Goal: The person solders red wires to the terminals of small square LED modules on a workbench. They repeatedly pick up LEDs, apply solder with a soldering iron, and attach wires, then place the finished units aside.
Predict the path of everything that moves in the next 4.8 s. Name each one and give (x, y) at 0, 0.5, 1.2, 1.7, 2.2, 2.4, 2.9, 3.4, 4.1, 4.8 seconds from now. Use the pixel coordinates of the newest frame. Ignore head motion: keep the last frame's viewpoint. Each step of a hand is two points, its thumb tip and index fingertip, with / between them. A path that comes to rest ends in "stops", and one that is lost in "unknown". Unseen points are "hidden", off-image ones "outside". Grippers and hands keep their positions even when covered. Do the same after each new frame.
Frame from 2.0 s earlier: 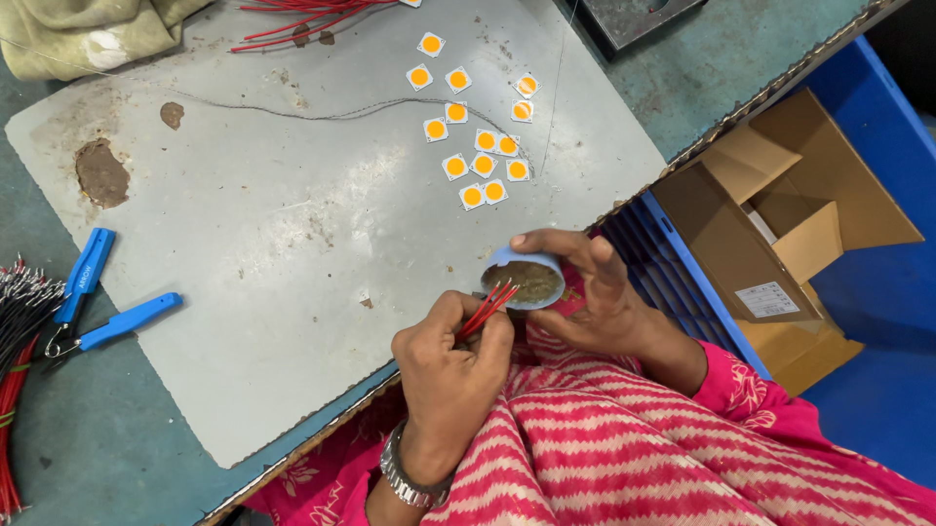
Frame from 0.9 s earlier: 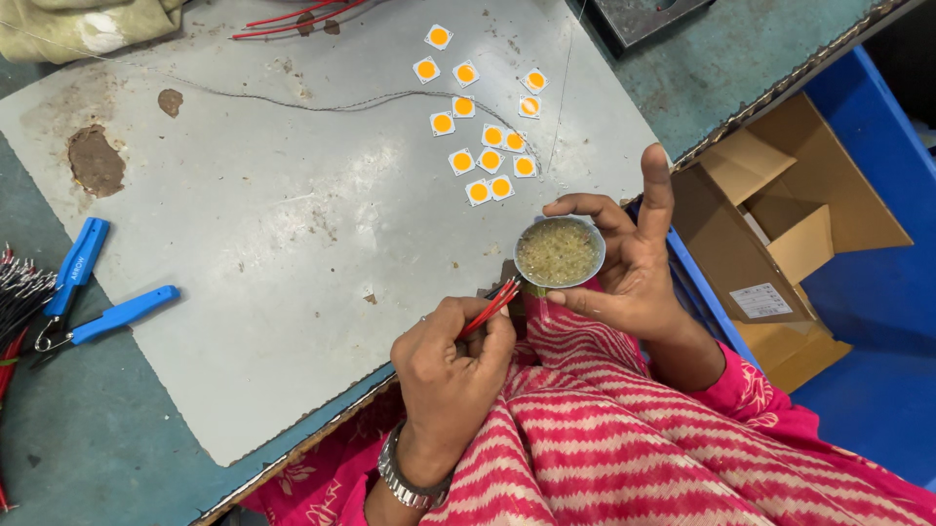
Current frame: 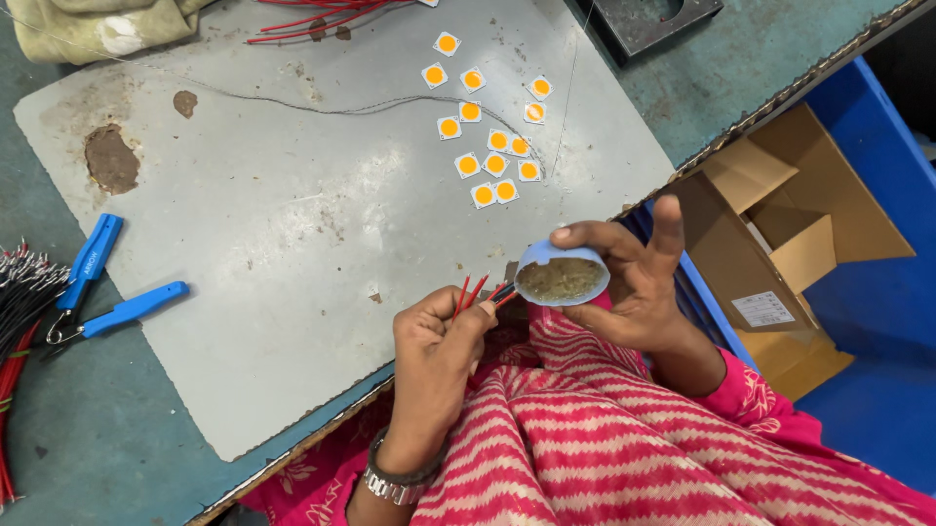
small blue cup of flux: (562, 275) (566, 290) (542, 267) (565, 242) (605, 101) stops
bunch of short red wires: (471, 304) (470, 299) (413, 324) (408, 332) (340, 242) (348, 256) (350, 265) (360, 276) (361, 274) (341, 281)
square white and yellow LED module: (484, 194) (484, 194) (484, 194) (484, 194) (484, 194) (484, 194) (492, 237) (457, 242) (426, 243) (426, 243)
left hand: (482, 307)/(490, 327) (476, 308)/(485, 328) (473, 323)/(469, 299) (458, 320)/(455, 299) (408, 240)/(397, 237) (425, 274)/(406, 267) (427, 291)/(413, 278) (431, 295)/(416, 287) (430, 280)/(421, 279) (421, 312)/(412, 279)
right hand: (562, 305)/(673, 202) (560, 297)/(674, 303) (548, 313)/(629, 151) (573, 287)/(645, 133) (597, 155)/(688, 71) (520, 192)/(528, 140) (486, 249)/(495, 186) (470, 257)/(477, 189) (497, 247)/(513, 180) outside

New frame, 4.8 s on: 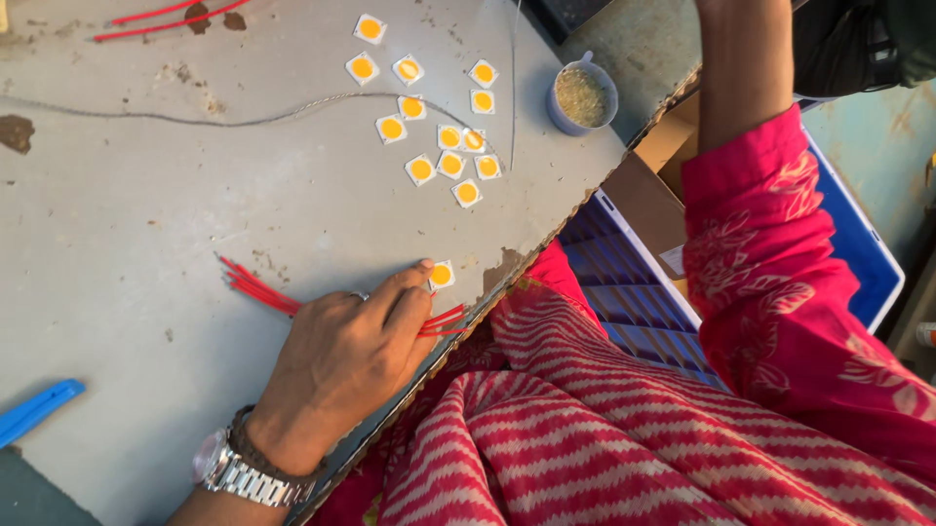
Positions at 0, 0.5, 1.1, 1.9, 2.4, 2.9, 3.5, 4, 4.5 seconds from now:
bunch of short red wires: (333, 314) (330, 311) (349, 292) (350, 272) (349, 269) (351, 271) (351, 268) (344, 273) (358, 305)
blue soldering iron: hidden hidden (698, 94) outside outside (472, 36) (449, 51) (532, 65) (579, 136)
left hand: (429, 329)/(414, 296) (429, 324)/(417, 290) (434, 303)/(425, 282) (425, 274)/(420, 271) (430, 276)/(421, 272) (432, 276)/(424, 272) (430, 275)/(422, 273) (432, 279)/(424, 273) (448, 298)/(428, 304)
right hand: outside outside (695, 71)/(689, 82) outside outside (434, 24)/(449, 33) (409, 44)/(426, 50) (525, 39)/(529, 52) (560, 123)/(551, 133)

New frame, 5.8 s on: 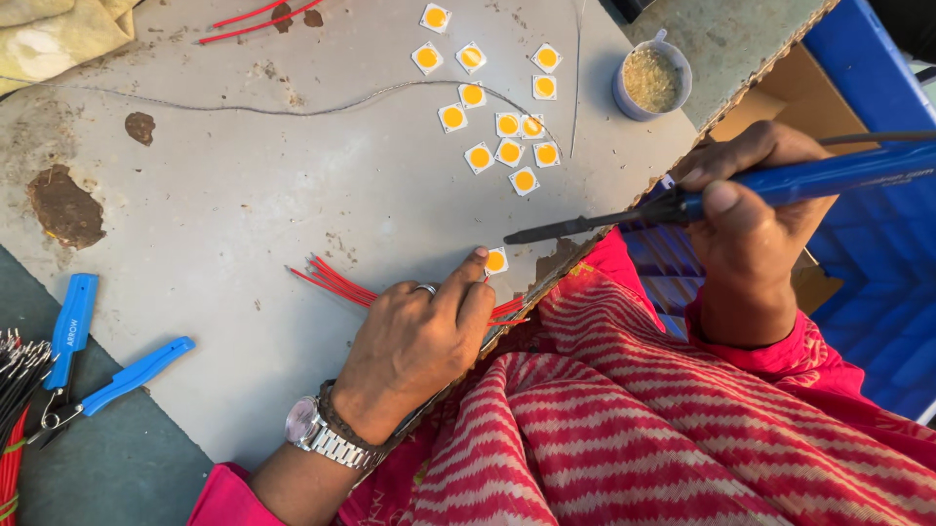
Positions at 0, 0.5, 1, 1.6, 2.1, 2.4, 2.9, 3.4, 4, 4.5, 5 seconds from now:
bunch of short red wires: (392, 305) (398, 304) (401, 306) (402, 304) (402, 304) (403, 302) (405, 302) (406, 304) (405, 303) (374, 296) (331, 269)
blue soldering iron: (739, 194) (712, 225) (706, 240) (702, 232) (705, 226) (702, 229) (706, 228) (709, 248) (743, 194) (594, 165) (547, 189)
square white and yellow LED module: (494, 260) (494, 260) (494, 260) (494, 260) (494, 260) (494, 260) (494, 260) (494, 260) (494, 260) (477, 250) (416, 167)
square white and yellow LED module: (524, 180) (524, 180) (524, 180) (524, 180) (524, 180) (524, 180) (524, 180) (524, 180) (524, 180) (524, 180) (488, 230)
left hand: (470, 300)/(461, 305) (475, 298)/(465, 305) (476, 303)/(469, 301) (480, 302)/(471, 297) (480, 300)/(470, 296) (480, 295)/(470, 300) (482, 292)/(472, 293) (480, 292)/(471, 295) (477, 290)/(470, 301) (462, 290)/(450, 284) (410, 232)/(399, 220)
right hand: (724, 190)/(718, 179) (648, 232)/(649, 219) (643, 245)/(652, 232) (643, 237)/(646, 227) (657, 230)/(661, 217) (644, 232)/(650, 220) (670, 231)/(671, 215) (652, 256)/(657, 235) (746, 191)/(745, 173) (573, 193)/(576, 164) (522, 231)/(530, 200)

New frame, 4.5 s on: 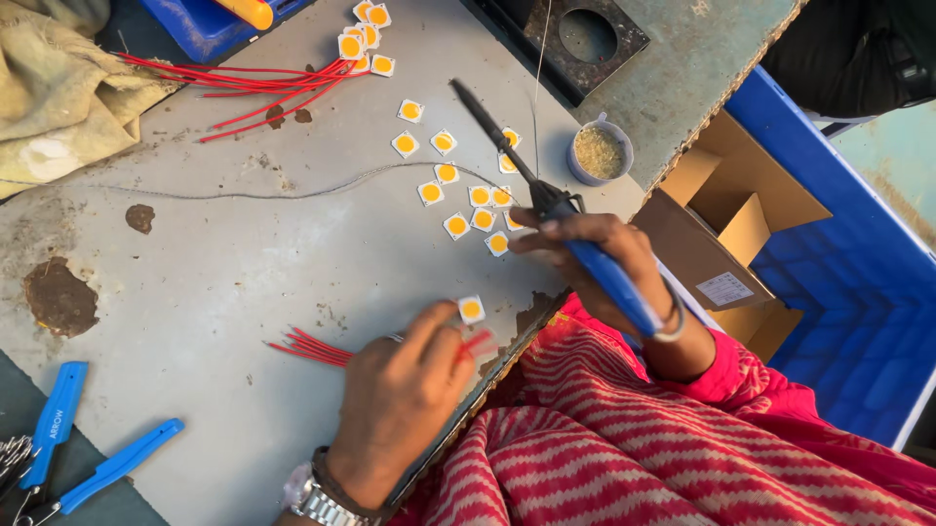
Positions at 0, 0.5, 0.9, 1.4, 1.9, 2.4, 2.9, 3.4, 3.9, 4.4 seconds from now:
bunch of short red wires: (373, 359) (333, 337) (370, 347) (374, 350) (366, 348) (364, 351) (367, 351) (372, 342) (382, 338) (382, 337)
blue soldering iron: (567, 226) (528, 249) (527, 255) (517, 276) (685, 191) (712, 183) (716, 175) (727, 219) (678, 264) (675, 269)
square white and yellow LED module: (471, 308) (413, 238) (380, 218) stops
square white and yellow LED module: (497, 243) (478, 292) (485, 301) (477, 321) stops
left hand: (456, 347)/(445, 342) (407, 296)/(396, 286) (457, 336)/(453, 325) (472, 352)/(457, 340) (464, 349)/(459, 328) (461, 355)/(456, 333) (467, 351)/(460, 328) (478, 347)/(469, 326) stops
right hand: (551, 251)/(553, 227) (508, 287)/(514, 260) (504, 306)/(513, 270) (494, 323)/(504, 290) (693, 203)/(690, 164) (702, 176)/(696, 169) (695, 173)/(685, 171) (736, 214)/(717, 205) (658, 266)/(653, 254) (640, 278)/(639, 264)

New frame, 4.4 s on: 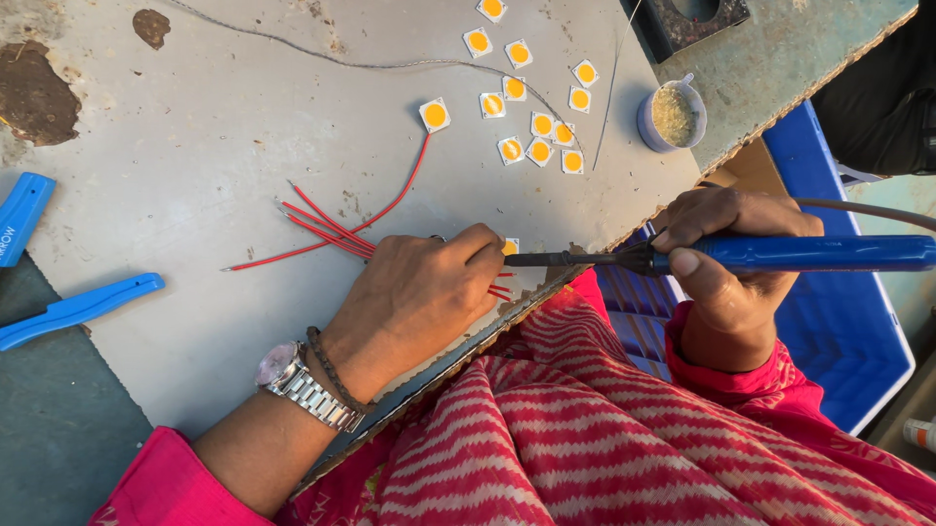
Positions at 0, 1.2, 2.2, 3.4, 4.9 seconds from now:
bunch of short red wires: (388, 257) (394, 255) (394, 252) (364, 228) (380, 242)
blue soldering iron: (717, 256) (724, 255) (631, 114) (559, 168) (723, 238)
square white and yellow LED module: (510, 149) (510, 149) (510, 149) (499, 210) (498, 232)
left hand: (488, 290)/(485, 269) (492, 284)/(488, 270) (494, 292)/(488, 267) (468, 221)/(460, 204) (478, 273)/(476, 245)
right hand: (679, 256)/(678, 245) (679, 256)/(675, 237) (634, 153)/(621, 94) (505, 232)/(544, 173) (724, 234)/(711, 219)

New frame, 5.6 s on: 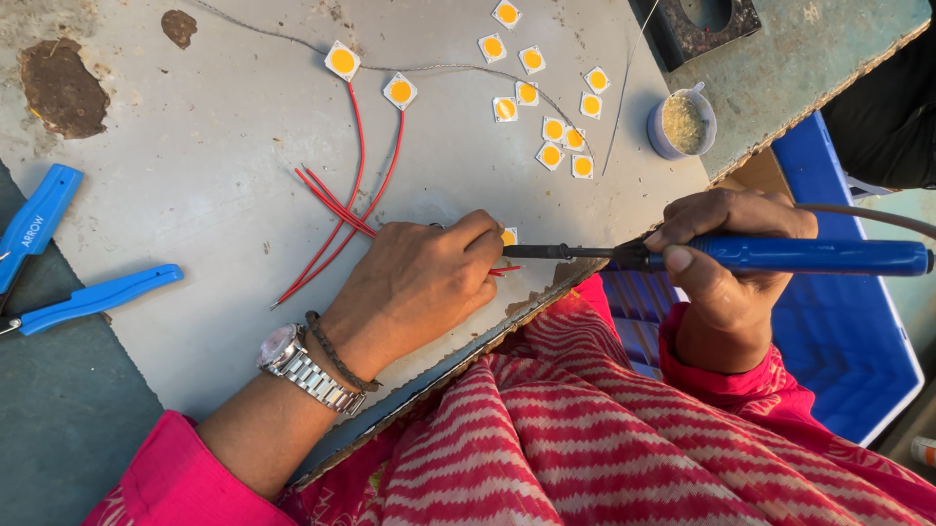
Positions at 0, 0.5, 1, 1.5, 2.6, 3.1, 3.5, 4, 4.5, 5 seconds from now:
bunch of short red wires: (393, 244) (397, 244) (397, 244) (391, 247) (356, 229) (366, 232) (374, 233) (394, 235) stops
blue soldering iron: (714, 254) (717, 248) (725, 250) (688, 168) (578, 206) (596, 212) (562, 189) (567, 193) (672, 194) (723, 239)
square white and yellow LED module: (550, 155) (550, 155) (550, 155) (550, 155) (550, 155) (550, 155) (518, 220) (523, 233) stops
left hand: (487, 273)/(485, 255) (486, 271)/(482, 254) (486, 270)/(484, 253) (481, 277)/(470, 266) (463, 196)/(450, 182) (476, 228)/(463, 226) (487, 253)/(477, 247) (506, 281)/(498, 254) (499, 268)/(504, 239) (503, 278)/(504, 249)
right hand: (678, 255)/(672, 236) (687, 248)/(677, 237) (694, 249)/(690, 233) (689, 185)/(677, 152) (560, 253)/(576, 220) (572, 259)/(591, 220) (522, 240)/(547, 202) (524, 245)/(554, 206) (675, 232)/(686, 175) (710, 239)/(699, 229)

